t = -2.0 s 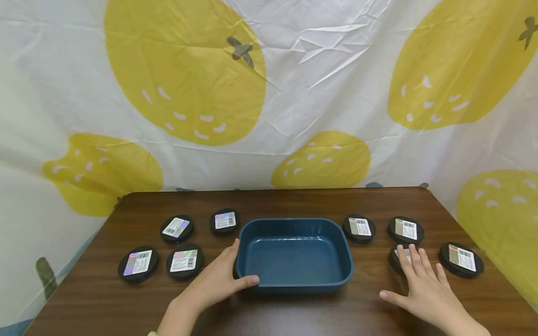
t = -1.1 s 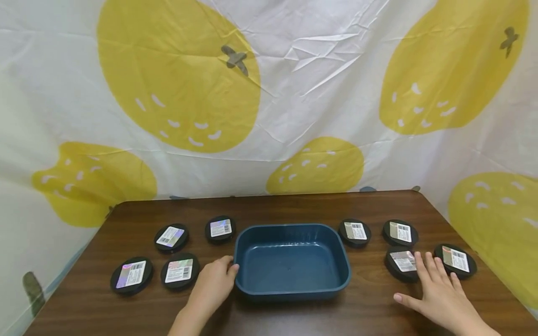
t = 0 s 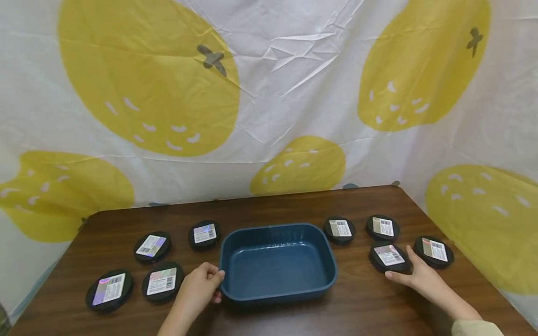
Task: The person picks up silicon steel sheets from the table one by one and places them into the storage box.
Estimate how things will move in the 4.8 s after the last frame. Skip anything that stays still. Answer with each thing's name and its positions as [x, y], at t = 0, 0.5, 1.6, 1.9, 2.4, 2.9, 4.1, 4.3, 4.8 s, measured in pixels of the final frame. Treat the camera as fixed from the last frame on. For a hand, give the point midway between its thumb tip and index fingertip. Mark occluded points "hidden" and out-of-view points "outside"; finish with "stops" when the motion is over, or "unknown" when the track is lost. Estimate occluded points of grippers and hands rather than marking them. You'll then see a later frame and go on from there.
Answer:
black round disc with label: [389, 258] [389, 257] [390, 256] [389, 258] [383, 254] [364, 252] [307, 257] [303, 258] [297, 261]
right hand: [384, 252] [382, 251] [377, 252] [377, 252] [372, 248] [354, 246] [302, 249] [297, 251] [293, 254]

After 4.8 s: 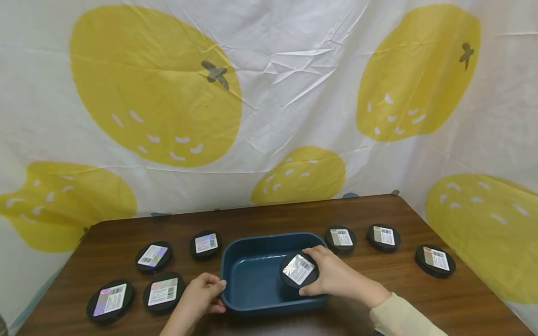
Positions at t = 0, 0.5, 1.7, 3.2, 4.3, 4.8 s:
right hand: [295, 263] [293, 265] [295, 275] [299, 269] [307, 260] [312, 269]

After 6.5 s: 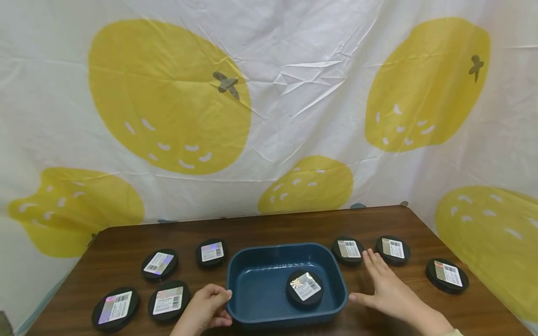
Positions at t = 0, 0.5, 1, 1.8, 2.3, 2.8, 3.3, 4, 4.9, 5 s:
right hand: [346, 266] [347, 258] [345, 252] [342, 247] stops

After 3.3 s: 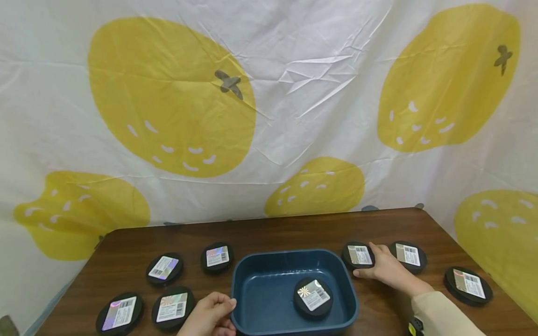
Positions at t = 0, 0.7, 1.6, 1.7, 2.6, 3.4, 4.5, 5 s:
black round disc with label: [358, 257] [359, 257] [362, 258] [362, 259] [364, 257] [350, 263] [318, 282] [315, 287]
right hand: [351, 251] [350, 251] [351, 252] [352, 253] [353, 250] [340, 255] [312, 274] [309, 280]

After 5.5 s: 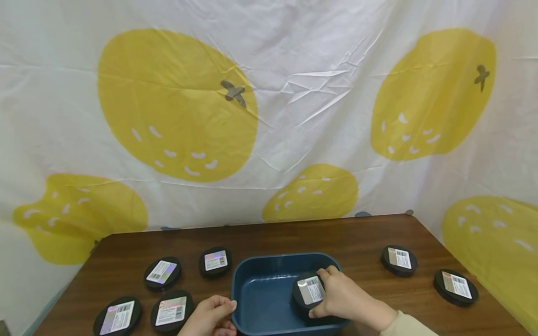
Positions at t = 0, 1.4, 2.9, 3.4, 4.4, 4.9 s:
right hand: [305, 285] [306, 289] [323, 280] [331, 284] [346, 288] [353, 290]

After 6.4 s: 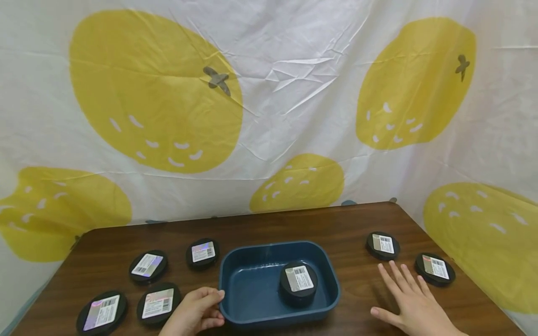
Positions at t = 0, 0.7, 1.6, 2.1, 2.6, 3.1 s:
right hand: [362, 277] [379, 274] [403, 270] [416, 268] [423, 263] [427, 262]

